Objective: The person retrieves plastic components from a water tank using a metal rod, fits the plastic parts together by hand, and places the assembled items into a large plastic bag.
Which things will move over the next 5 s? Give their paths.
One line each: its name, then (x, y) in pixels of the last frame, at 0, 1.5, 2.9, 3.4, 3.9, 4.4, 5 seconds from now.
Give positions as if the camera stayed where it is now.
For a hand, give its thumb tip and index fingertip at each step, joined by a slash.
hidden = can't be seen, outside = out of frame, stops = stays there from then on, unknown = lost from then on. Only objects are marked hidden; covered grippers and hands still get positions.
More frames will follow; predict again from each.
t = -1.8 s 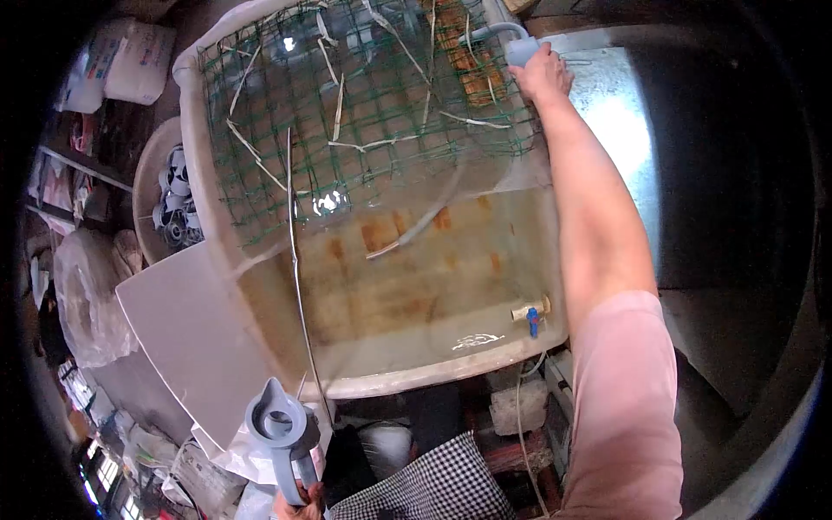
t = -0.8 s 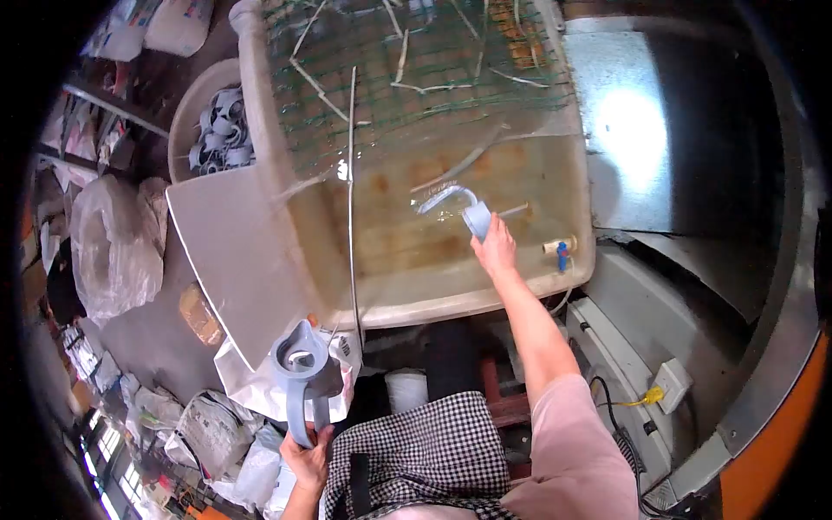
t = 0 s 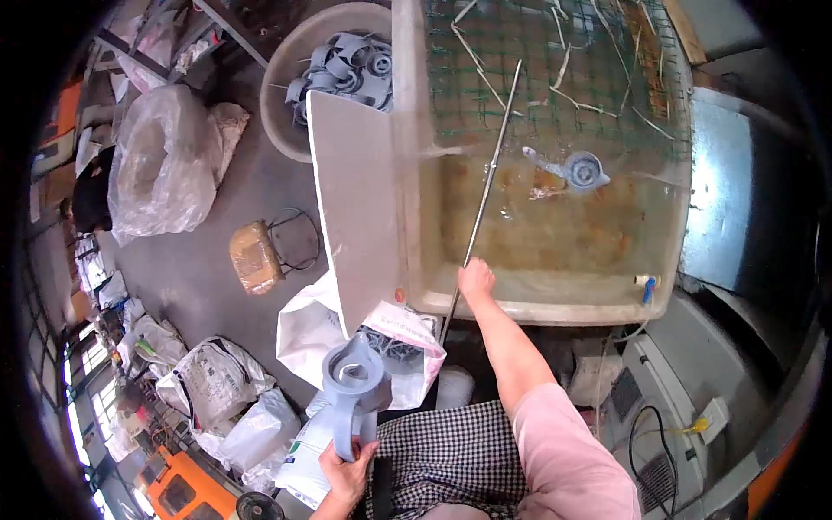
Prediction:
long thin metal rod: (484, 201) (587, 303) (558, 174) (558, 282) (534, 215) (543, 224) (540, 206)
gray plastic jug top with handle: (352, 380) (358, 394) (378, 357) (365, 366) (339, 370) (219, 384) (101, 423)
gray plastic jug top with handle: (374, 402) (380, 423) (393, 391) (384, 397) (360, 401) (239, 411) (149, 448)
left hand: (373, 444)/(358, 449) (373, 463)/(356, 466) (383, 430)/(370, 436) (377, 440)/(359, 440) (356, 443)/(340, 444) (246, 446)/(240, 444) (153, 483)/(151, 480)
right hand: (461, 268)/(472, 264) (596, 429)/(608, 405) (583, 237)/(588, 216) (586, 415)/(594, 393) (526, 320)/(541, 283) (484, 383)/(496, 372) (151, 438)/(165, 398)

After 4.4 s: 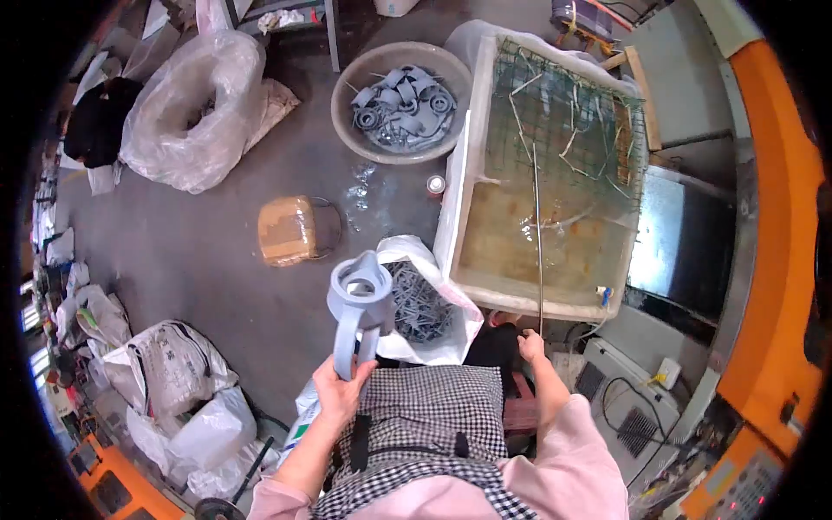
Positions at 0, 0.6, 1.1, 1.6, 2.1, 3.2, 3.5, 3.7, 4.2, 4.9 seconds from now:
gray plastic jug top with handle: (358, 294) (278, 263) (207, 175) (204, 211) (244, 342) (321, 382) (341, 344) (349, 342) (358, 364) (320, 320)
gray plastic jug top with handle: (376, 322) (352, 315) (272, 236) (309, 256) (380, 462) (381, 450) (380, 423) (387, 424) stops
left hand: (373, 363)/(356, 367) (326, 381)/(300, 389) (194, 221)/(214, 237) (218, 243)/(234, 265) (268, 407)/(282, 407) (328, 440)/(320, 431) (343, 404)/(333, 394) (348, 401)/(336, 393) (352, 439)/(348, 417) (338, 382)/(327, 375)
right hand: (517, 337)/(523, 331) (395, 285)/(377, 264) (335, 224)/(324, 218) (321, 285)/(385, 259) (361, 469)/(450, 477) (400, 437)/(408, 411) (401, 414)/(406, 399) (404, 417)/(413, 399) (432, 398)/(430, 374) (452, 390)/(467, 370)

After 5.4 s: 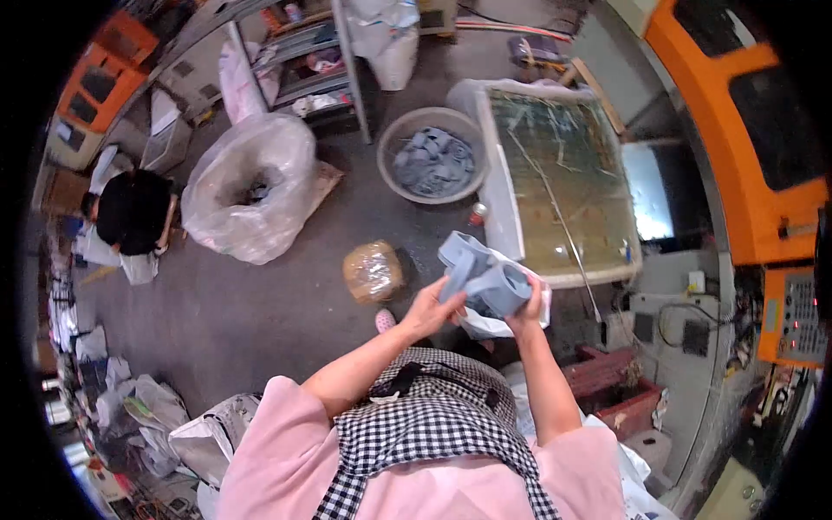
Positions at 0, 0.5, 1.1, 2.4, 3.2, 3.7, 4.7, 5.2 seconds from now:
gray plastic jug top with handle: (462, 256) (311, 220) (279, 189) hidden hidden hidden hidden hidden
gray plastic jug top with handle: (499, 289) (347, 228) (302, 181) hidden hidden hidden hidden hidden
gray plastic jug top with handle: hidden hidden hidden (442, 131) (422, 135) (428, 140) (424, 135) (410, 118)
left hand: (463, 292)/(464, 288) (313, 234)/(319, 252) (279, 183)/(282, 187) (284, 154)/(279, 153) (407, 126)/(402, 129) (417, 129)/(409, 132) (409, 132)/(405, 132) (412, 123)/(410, 128)
right hand: (529, 274)/(510, 267) (409, 219)/(389, 228) (414, 181)/(415, 185) (454, 133)/(450, 129) (440, 134)/(438, 128) (436, 144)/(437, 140) (440, 169)/(447, 161) (453, 144)/(454, 141)

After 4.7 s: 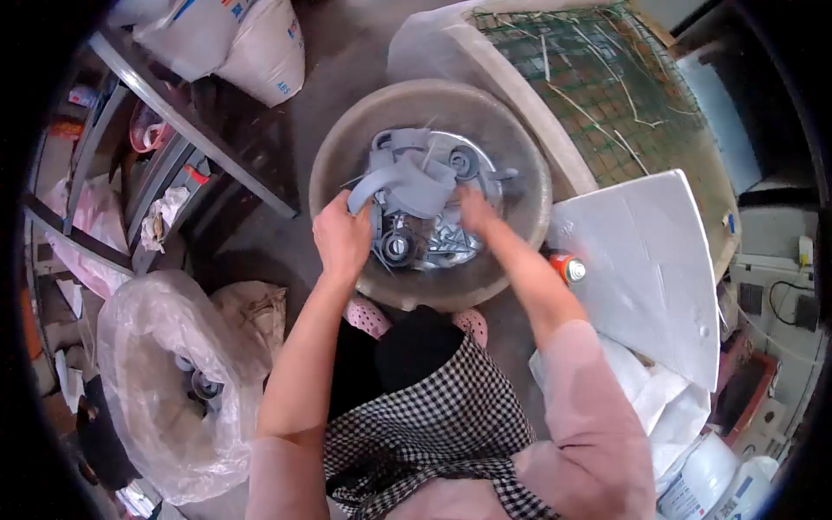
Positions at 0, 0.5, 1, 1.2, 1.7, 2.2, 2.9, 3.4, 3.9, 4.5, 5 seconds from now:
gray plastic jug top with handle: (411, 183) (349, 161) (390, 172) (388, 169) (399, 180) (406, 188) (317, 169) (314, 184) (349, 184) (345, 176) (355, 173)
gray plastic jug top with handle: hidden (461, 171) (452, 186) (451, 189) (459, 196) (467, 197) (351, 134) (353, 147) (408, 159) (411, 162) (418, 170)
gray plastic jug top with handle: hidden hidden hidden hidden hidden hidden (462, 163) (473, 136) (473, 166) (461, 189) (461, 203)
left hand: (366, 197)/(355, 200) (363, 176)/(363, 189) (392, 209)/(388, 205) (393, 212)/(384, 206) (406, 214)/(395, 210) (422, 218)/(411, 217) (278, 169)/(308, 198) (331, 180)/(337, 198) (428, 241)/(402, 224) (424, 250)/(400, 228) (422, 257)/(404, 219)
right hand: (457, 216)/(459, 192) (486, 169)/(479, 156) (487, 176)/(477, 145) (476, 198)/(462, 151) (476, 196)/(464, 164) (478, 184)/(476, 164) (449, 186)/(448, 174) (505, 150)/(501, 131) (527, 149)/(501, 139) (470, 181)/(486, 159) (478, 196)/(469, 164)

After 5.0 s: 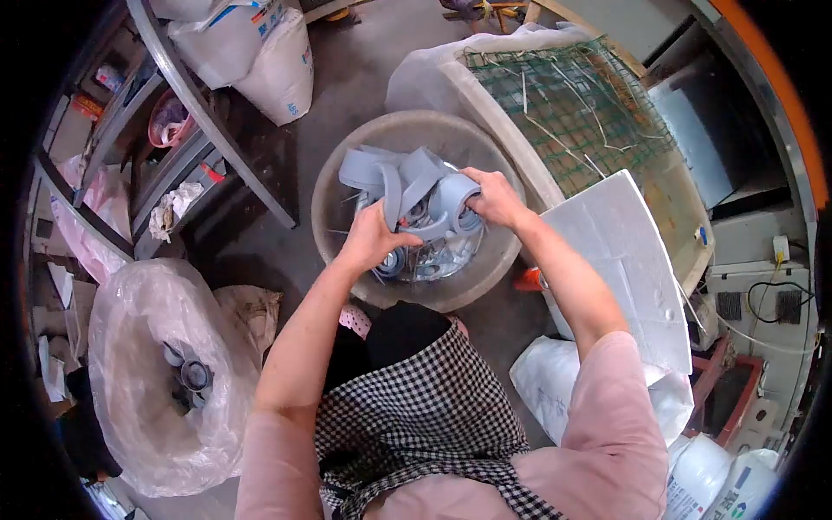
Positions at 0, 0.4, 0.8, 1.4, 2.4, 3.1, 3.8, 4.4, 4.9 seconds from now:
gray plastic jug top with handle: (369, 173) (359, 180) (173, 301) hidden hidden hidden hidden hidden hidden
gray plastic jug top with handle: (419, 174) (405, 175) (189, 277) hidden hidden hidden hidden hidden hidden
gray plastic jug top with handle: (451, 204) (446, 194) (199, 253) hidden hidden hidden hidden hidden hidden
gray plastic jug top with handle: hidden hidden hidden hidden (445, 177) (402, 188) (435, 191) (413, 174) (410, 179)
left hand: (418, 244)/(405, 213) (416, 231)/(399, 212) (177, 331)/(174, 324) (152, 397)/(149, 408) (365, 183)/(375, 185) (378, 213)/(367, 207) (423, 225)/(414, 213) (416, 211)/(404, 198) (420, 213)/(403, 202)
right hand: (464, 201)/(457, 175) (472, 194)/(479, 153) (427, 269)/(431, 262) (422, 254)/(419, 242) (476, 171)/(453, 171) (412, 213)/(427, 169) (443, 204)/(442, 162) (418, 202)/(431, 159) (412, 202)/(414, 166)

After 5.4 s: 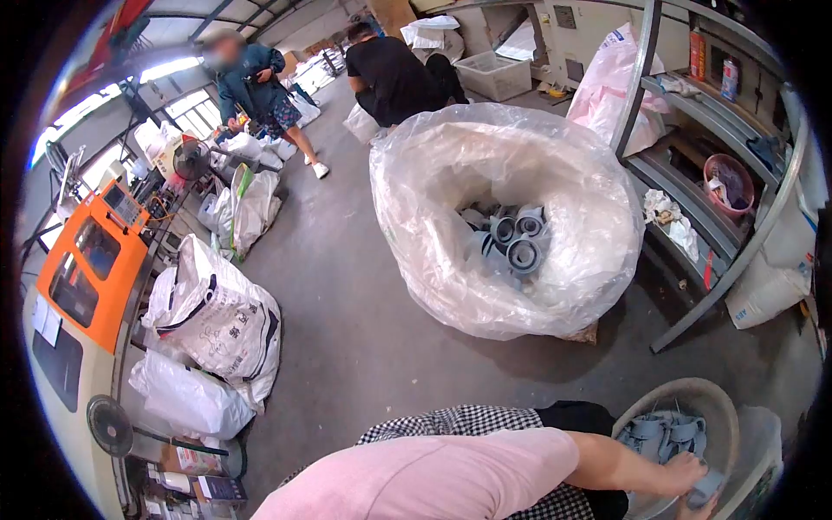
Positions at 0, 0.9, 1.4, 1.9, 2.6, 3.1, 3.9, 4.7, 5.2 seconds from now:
gray plastic jug top with handle: (703, 487) hidden hidden (697, 491) (738, 363) (731, 366) (725, 462) (728, 468) (732, 472)
gray plastic jug top with handle: hidden hidden hidden hidden (661, 438) (685, 448) (716, 499) (702, 507) (707, 515)

